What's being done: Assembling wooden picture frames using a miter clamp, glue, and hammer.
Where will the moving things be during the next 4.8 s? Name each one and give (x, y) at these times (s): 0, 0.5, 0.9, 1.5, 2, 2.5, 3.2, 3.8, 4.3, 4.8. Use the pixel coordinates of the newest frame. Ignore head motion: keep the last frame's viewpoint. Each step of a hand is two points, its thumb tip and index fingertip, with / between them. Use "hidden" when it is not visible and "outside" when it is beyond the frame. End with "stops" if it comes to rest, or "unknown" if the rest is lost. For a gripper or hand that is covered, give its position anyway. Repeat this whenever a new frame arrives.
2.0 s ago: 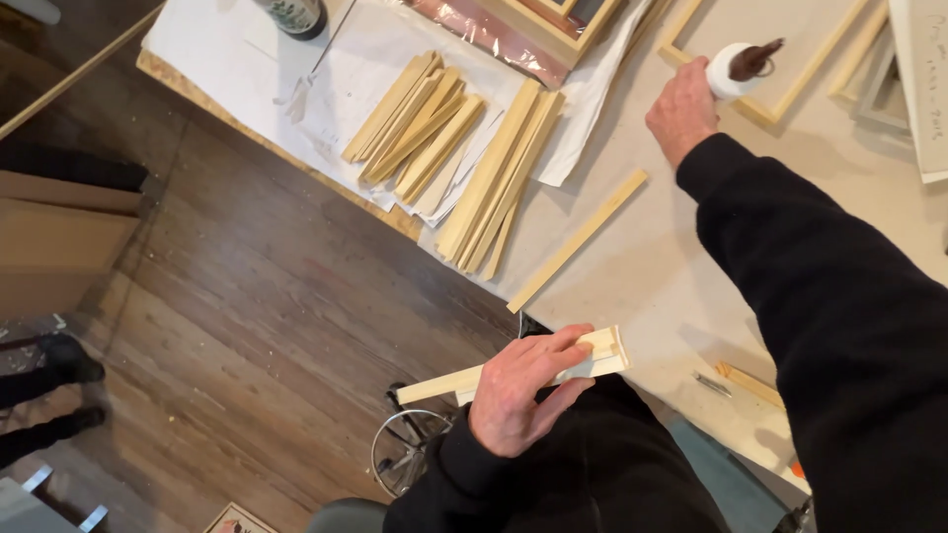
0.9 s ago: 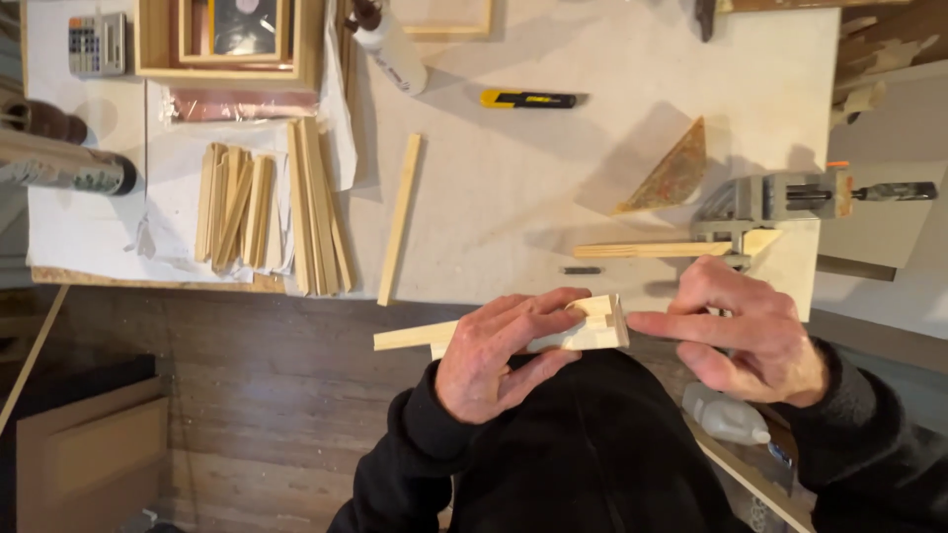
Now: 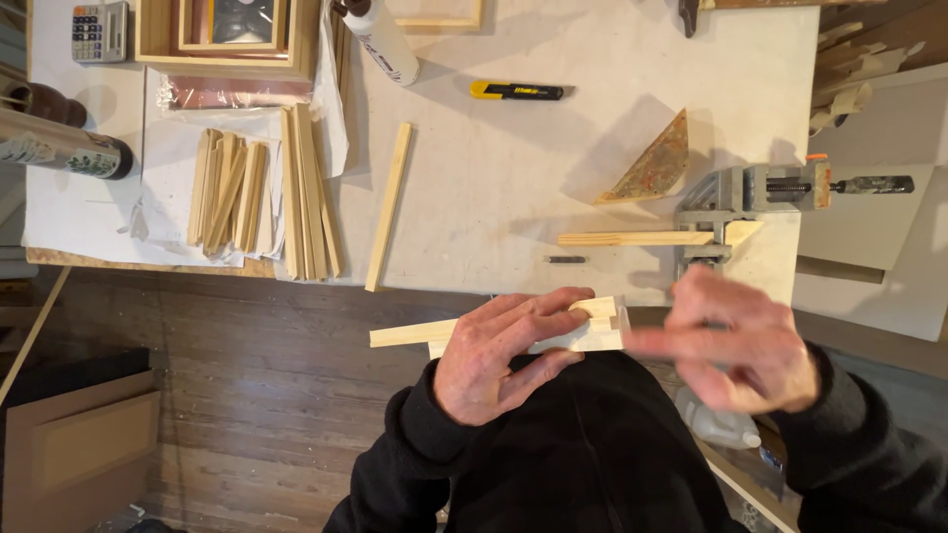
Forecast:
long wooden frame strip: (467, 329) (463, 336) (464, 339) (466, 339) (468, 341) (478, 340) (483, 338) (490, 342) (486, 361) (484, 375)
short wooden frame strip: (560, 339) (551, 327) (552, 328) (554, 328) (556, 330) (567, 329) (571, 328) (575, 333) (589, 337) (577, 321)
left hand: (576, 364)/(577, 319) (572, 339)/(572, 296) (577, 337)/(575, 293) (582, 338)/(577, 297) (582, 338)/(580, 294) (588, 343)/(580, 302) (592, 343)/(584, 304) (595, 350)/(584, 308) (611, 361)/(597, 317) (594, 350)/(585, 314)
right hand: (676, 356)/(640, 344) (656, 354)/(610, 316) (673, 343)/(631, 297) (671, 334)/(628, 285) (669, 354)/(635, 295) (709, 334)/(657, 272) (696, 362)/(650, 284) (728, 353)/(672, 292) (770, 387)/(684, 321) (716, 343)/(627, 326)

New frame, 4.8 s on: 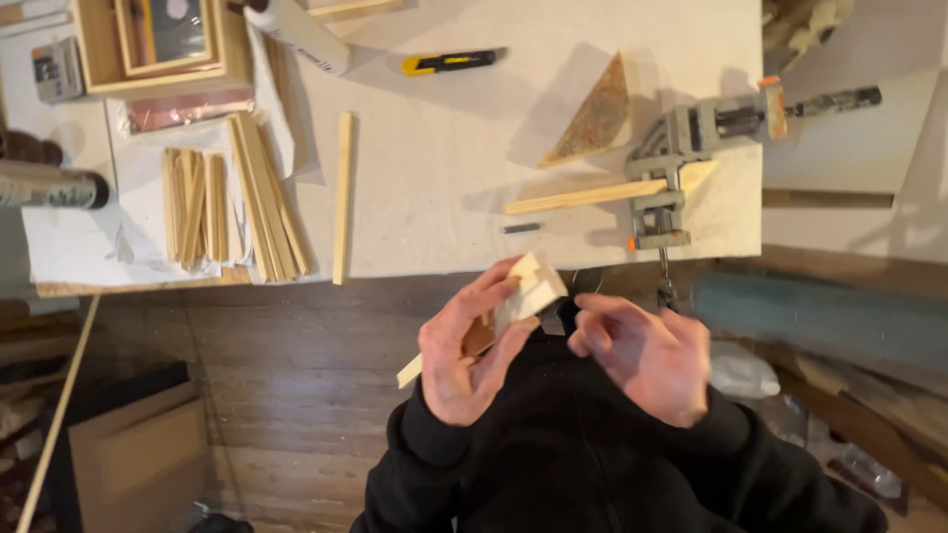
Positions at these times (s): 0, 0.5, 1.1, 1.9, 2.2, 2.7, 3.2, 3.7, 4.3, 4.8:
long wooden frame strip: (415, 369) (371, 411) (561, 269) (696, 98) (695, 94) (696, 83) (693, 84) (695, 89) (717, 71) (710, 80)
short wooden frame strip: (515, 303) (461, 353) (602, 327) (613, 228) (613, 224) (613, 224) (613, 224) (613, 224) (602, 227) (613, 224)
rusty triangular metal plate: (595, 118) (595, 118) (595, 118) (595, 118) (634, 121) (692, 137) (691, 149) (692, 149) (692, 147) (682, 158)
left hand: (528, 331)/(512, 296) (471, 378)/(459, 346) (666, 402)/(685, 394) (653, 221)/(644, 206) (606, 159)/(605, 135) (653, 160)/(657, 127) (657, 167)/(663, 136) (659, 167)/(663, 141) (577, 239)/(595, 209) (585, 238)/(596, 206)
right hand: (668, 308)/(581, 301) (561, 320)/(567, 289) (603, 306)/(575, 259) (694, 89)/(711, 30) (697, 99)/(721, 56) (702, 100)/(717, 61) (707, 101)/(716, 62) (707, 101)/(715, 65) (684, 182)/(668, 126) (678, 191)/(665, 138)

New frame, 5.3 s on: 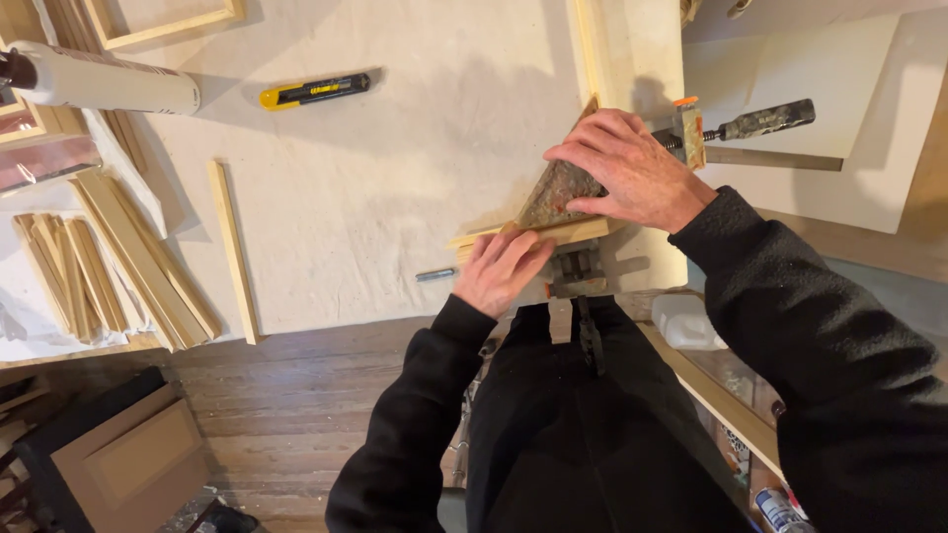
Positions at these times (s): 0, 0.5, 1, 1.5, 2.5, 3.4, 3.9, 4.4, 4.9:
long wooden frame strip: (591, 86) (576, 94) (576, 94) (576, 94) (576, 94) (605, 68) (603, 50) (608, 39) (608, 39)
short wooden frame strip: (536, 238) (528, 239) (518, 243) (514, 239) (520, 242) (543, 232) (541, 227) stops
rusty triangular metal plate: (563, 190) (567, 178) (553, 175) (554, 171) (557, 177) (581, 152) (579, 147) stops
gray miter clamp with screw handles: (600, 212) (600, 212) (595, 200) (595, 195) (593, 199) (616, 184) (616, 184) (616, 184) (609, 187)
left hand: (527, 263)/(548, 239) (547, 259)/(551, 242) (542, 260)/(539, 246) (540, 259)/(536, 248) (546, 257)/(542, 244) (606, 247)/(620, 192) (605, 234)/(616, 185) stops
right hand: (569, 213)/(553, 156) (611, 287)/(631, 269) (575, 358)/(564, 350) (574, 351)/(546, 353) (585, 355)/(552, 350) (607, 39)/outside (597, 43)/(611, 5) (702, 105)/(707, 54) (775, 100)/(768, 123)

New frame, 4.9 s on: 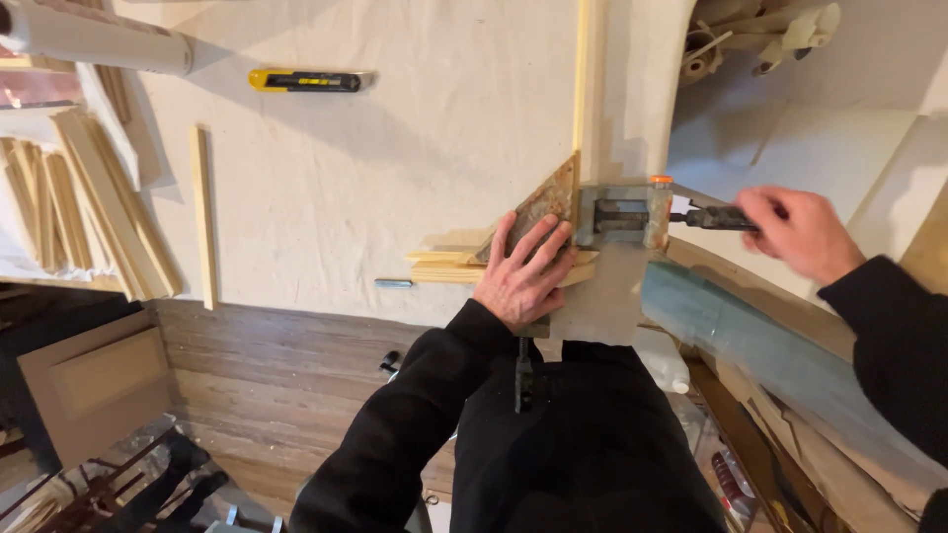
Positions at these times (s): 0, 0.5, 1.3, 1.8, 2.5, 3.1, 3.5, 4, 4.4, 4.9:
short wooden frame strip: (493, 272) (496, 273) (493, 279) (490, 276) (480, 275) (551, 259) (558, 267) (522, 279) (480, 286) (465, 287)
rusty triangular metal plate: (547, 204) (551, 209) (541, 210) (539, 208) (531, 205) (556, 186) (551, 185) (538, 209) (513, 238) (513, 238)
gray miter clamp with screw handles: (584, 241) (584, 246) (576, 246) (574, 242) (562, 240) (579, 236) (572, 236) (565, 266) stops
left hand: (555, 297)/(570, 256) (552, 296)/(570, 254) (549, 295)/(566, 257) (546, 294)/(564, 258) (541, 291)/(556, 257) (545, 277)/(566, 241) (545, 281)/(565, 248) (523, 271)/(545, 238) (424, 270)/(439, 260) (428, 273)/(443, 262)
right hand: (744, 204)/(736, 221) (744, 214)/(718, 223) (728, 236)/(729, 213) (741, 210)/(733, 229) (685, 234)/(708, 233) (560, 369)/(519, 365) (510, 372)/(529, 372) (482, 306)/(563, 280) (486, 313)/(557, 285) (483, 317)/(535, 288)

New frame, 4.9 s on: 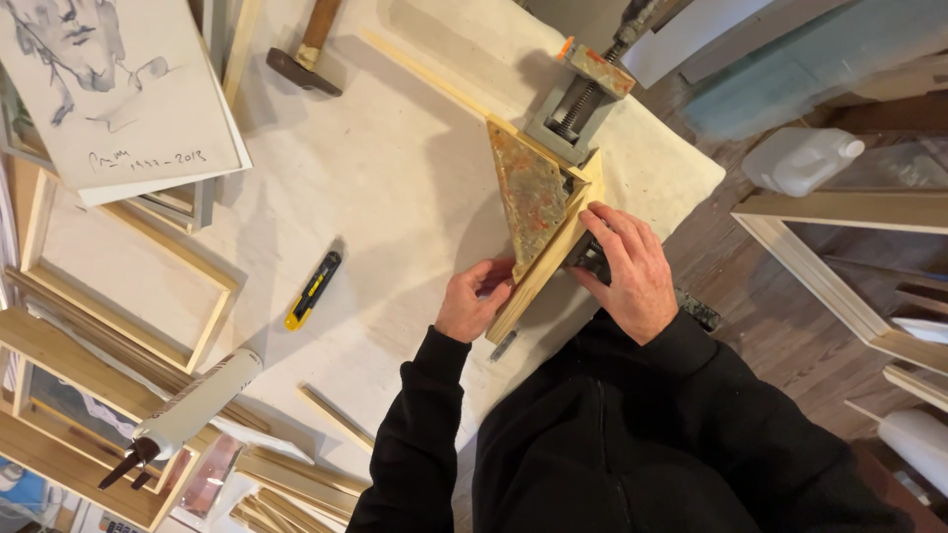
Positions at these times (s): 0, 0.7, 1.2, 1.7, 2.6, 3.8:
long wooden frame strip: (474, 107) (474, 107) (474, 107) (495, 107) (470, 121) (450, 115)
short wooden frame strip: (542, 266) (542, 270) (537, 271) (532, 277) (539, 279) (534, 286)
rusty triangular metal plate: (527, 190) (527, 190) (527, 190) (527, 190) (511, 196) (506, 191)
gray miter clamp with screw handles: (573, 170) (573, 170) (573, 170) (573, 170) (573, 170) (597, 201)
left hand: (509, 284)/(512, 264) (506, 289)/(512, 261) (506, 291)/(511, 263) (506, 294)/(509, 267) (564, 274)/(579, 210) (565, 283)/(585, 220)
right hand: (577, 275)/(586, 213) (585, 278)/(598, 220) (610, 243)/(633, 205) (597, 198)/(613, 193) (602, 187)/(602, 192) (686, 337)/(699, 308)

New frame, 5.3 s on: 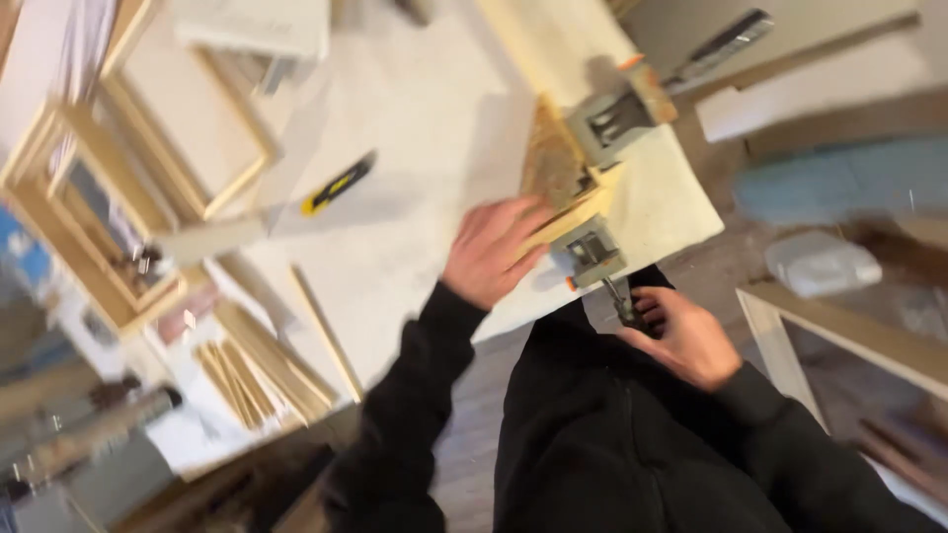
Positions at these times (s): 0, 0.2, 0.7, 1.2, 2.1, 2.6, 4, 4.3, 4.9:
short wooden frame strip: (551, 231) (504, 229) stops
gray miter clamp with screw handles: (598, 181) (558, 169) stops
strip of metal V-nails: (478, 307) (478, 307) (454, 300) (475, 378) (473, 392) (483, 391) (481, 397) (460, 340) hidden
single small V-nail: hidden hidden hidden hidden hidden hidden (488, 394) (514, 346) (584, 191)
left hand: (543, 250)/(535, 213) (465, 304)/(447, 285) (459, 303)/(456, 296) (482, 378)/(491, 360) (470, 400)/(479, 390) (470, 405)/(478, 397) (465, 408)/(474, 405) (473, 341)/(473, 331) (462, 299)/(444, 284)
right hand: (625, 330)/(641, 302) (642, 323)/(653, 306) (529, 348)/(532, 342) (478, 393)/(458, 380) (486, 400)/(468, 390) (500, 397)/(487, 382) (495, 389)/(485, 385) (520, 349)/(517, 346) (594, 193)/(590, 187)

